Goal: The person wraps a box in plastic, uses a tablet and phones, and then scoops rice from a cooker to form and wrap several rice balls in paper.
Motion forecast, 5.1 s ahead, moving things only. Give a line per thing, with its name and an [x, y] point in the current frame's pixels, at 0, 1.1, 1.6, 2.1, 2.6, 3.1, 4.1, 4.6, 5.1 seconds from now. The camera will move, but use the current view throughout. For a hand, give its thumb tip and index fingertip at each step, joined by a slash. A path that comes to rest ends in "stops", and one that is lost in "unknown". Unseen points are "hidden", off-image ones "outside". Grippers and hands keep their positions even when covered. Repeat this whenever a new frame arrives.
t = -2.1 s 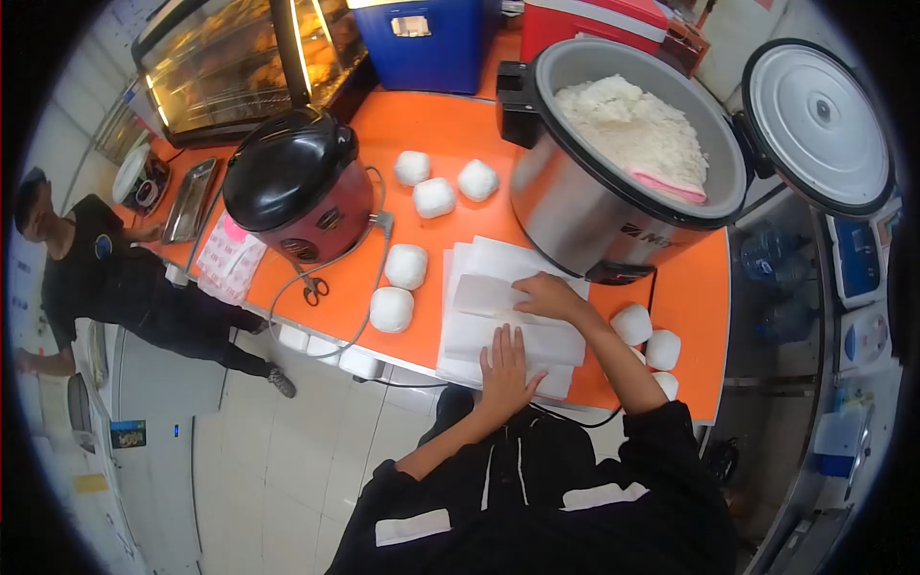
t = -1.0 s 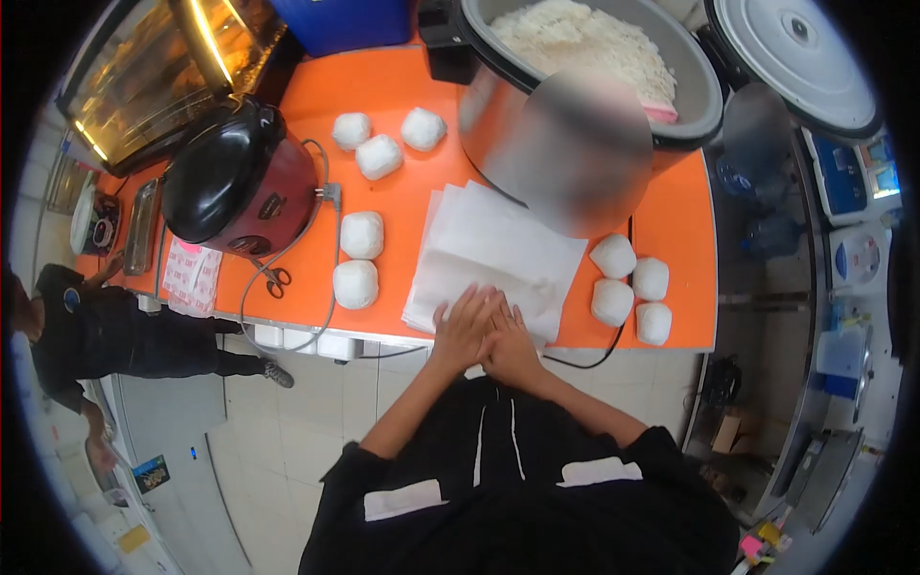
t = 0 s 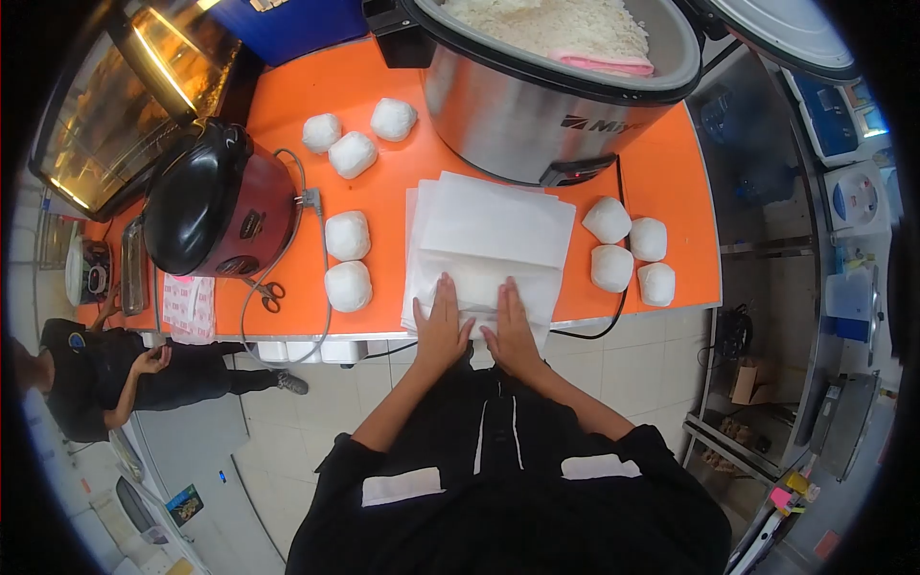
paper-wrapped rice ball: [479, 292] [480, 267] [485, 258] [482, 256] [494, 246] [639, 276] [686, 256] stops
pink plastic scoop: [601, 65] [601, 65] [601, 65] [601, 65] [601, 65] [601, 65] [562, 53] [522, 56] outside
left hand: [473, 320]/[449, 280] [451, 274]/[446, 248] [457, 263]/[467, 238] [473, 285]/[453, 239] [482, 256]/[463, 219] [625, 299]/[571, 212] [420, 204]/[421, 183] [339, 6]/outside outside
right hand: [484, 326]/[499, 287] [511, 261]/[517, 248] [512, 265]/[508, 253] [489, 280]/[508, 243] [501, 255]/[514, 215] [652, 278]/[653, 260] [573, 31]/[589, 45] [550, 56]/[560, 64] outside

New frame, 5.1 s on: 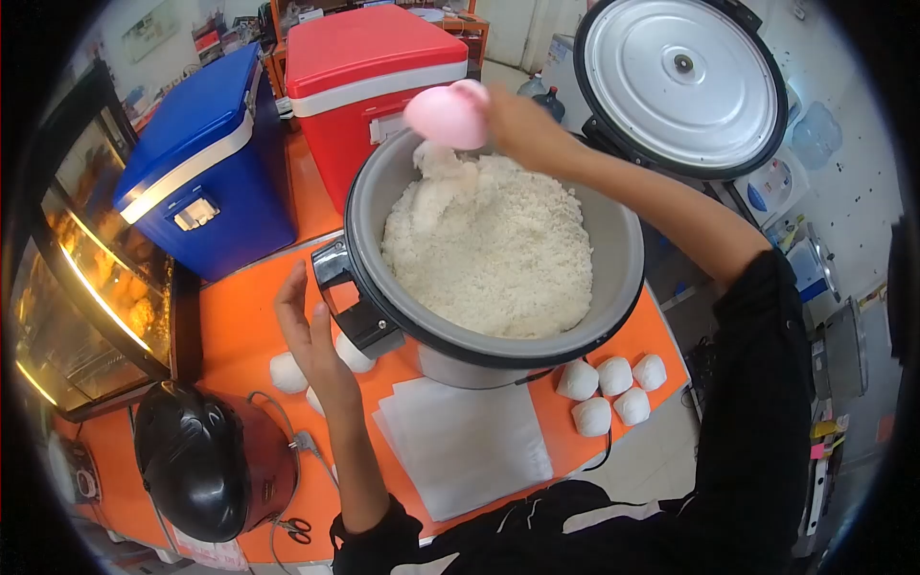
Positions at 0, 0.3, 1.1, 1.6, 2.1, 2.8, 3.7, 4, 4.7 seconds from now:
pink plastic scoop: [450, 115] [536, 174] [572, 278] [494, 269] [504, 247] [481, 303] [475, 301] [517, 279] [494, 434]
left hand: [321, 301]/[303, 268] [318, 258]/[302, 234] [321, 272]/[320, 242] [324, 274]/[316, 245] [323, 272]/[312, 243] [323, 271]/[318, 243] [326, 272]/[320, 242] [324, 271]/[323, 246] [477, 481]/[447, 462]
right hand: [482, 114]/[491, 111] [547, 163]/[557, 164] [557, 259]/[569, 257] [500, 271]/[512, 282] [518, 231]/[531, 236] [495, 274]/[524, 296] [487, 277]/[515, 306] [529, 274]/[557, 274] [505, 439]/[512, 457]

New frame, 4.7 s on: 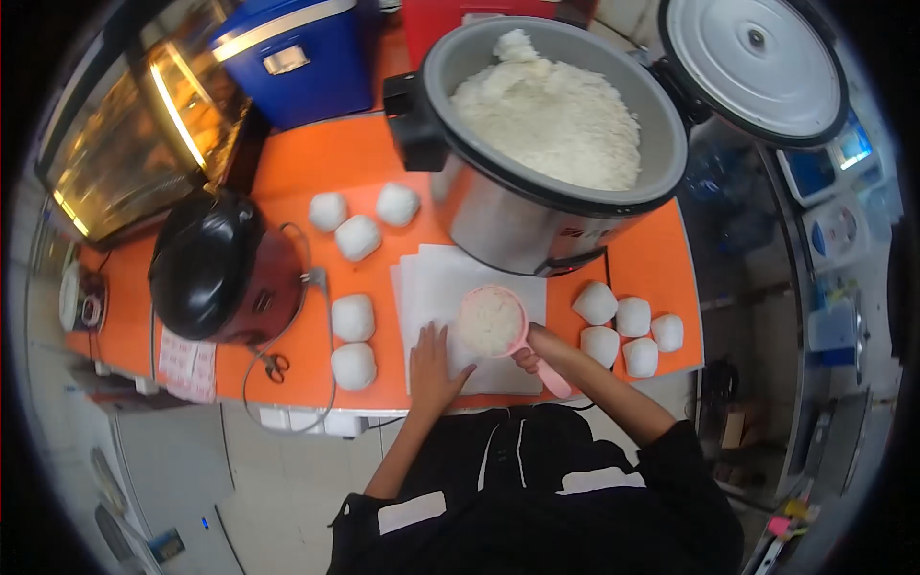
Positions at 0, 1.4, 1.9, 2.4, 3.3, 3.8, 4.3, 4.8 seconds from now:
pink plastic scoop: [499, 326] [571, 147] [546, 145] stops
paper-wrapped rice ball: hidden [472, 321] [473, 326] [483, 354] [480, 344] [481, 340] [485, 359] [484, 379]
left hand: [465, 361]/[443, 328] [437, 392]/[440, 380] [450, 377]/[415, 333] [434, 406]/[455, 397] [512, 394]/[494, 357] [523, 381]/[492, 347] [517, 387]/[493, 356] [469, 400]/[476, 371]
right hand: [508, 323]/[508, 343] [593, 122]/[596, 92] [485, 376]/[485, 370] [529, 409]/[525, 402] [483, 304]/[476, 280] [485, 319]/[473, 311] [497, 363]/[485, 351] [482, 411]/[493, 377]

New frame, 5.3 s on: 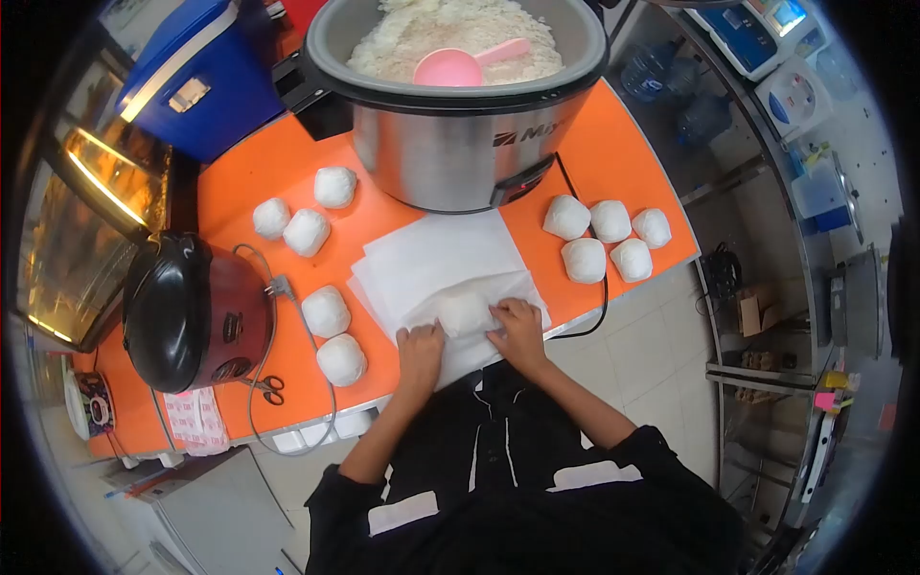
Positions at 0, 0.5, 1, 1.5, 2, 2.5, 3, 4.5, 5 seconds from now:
pink plastic scoop: [456, 68] [456, 68] [456, 68] [456, 68] [456, 68] [456, 68] [456, 68] [487, 3] [470, 26]
paper-wrapped rice ball: [463, 312] [446, 291] [447, 285] [451, 278] [463, 269] [516, 271] [625, 176] [613, 165] [613, 165]
left hand: [439, 341]/[437, 323] [417, 311]/[418, 307] [418, 281]/[424, 258] [427, 300]/[421, 266] [472, 301]/[432, 272] [520, 276]/[481, 238] [480, 292]/[445, 267] [257, 88]/[218, 94] [280, 61]/[255, 59]
right hand: [491, 334]/[494, 309] [479, 294]/[478, 294] [469, 260]/[458, 239] [479, 275]/[472, 257] [470, 269]/[477, 240] [526, 287]/[527, 241] [624, 176]/[636, 166] outside [468, 15]/[482, 11]

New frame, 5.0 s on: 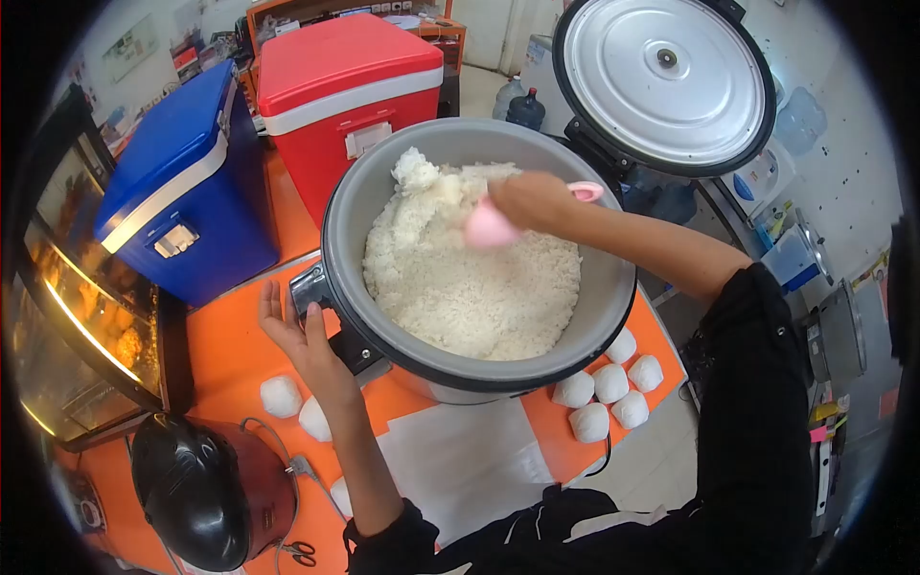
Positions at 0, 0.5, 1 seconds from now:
pink plastic scoop: [494, 221] [533, 323] [514, 236]
right hand: [494, 208]/[506, 200] [528, 298]/[556, 303] [509, 218]/[536, 223]

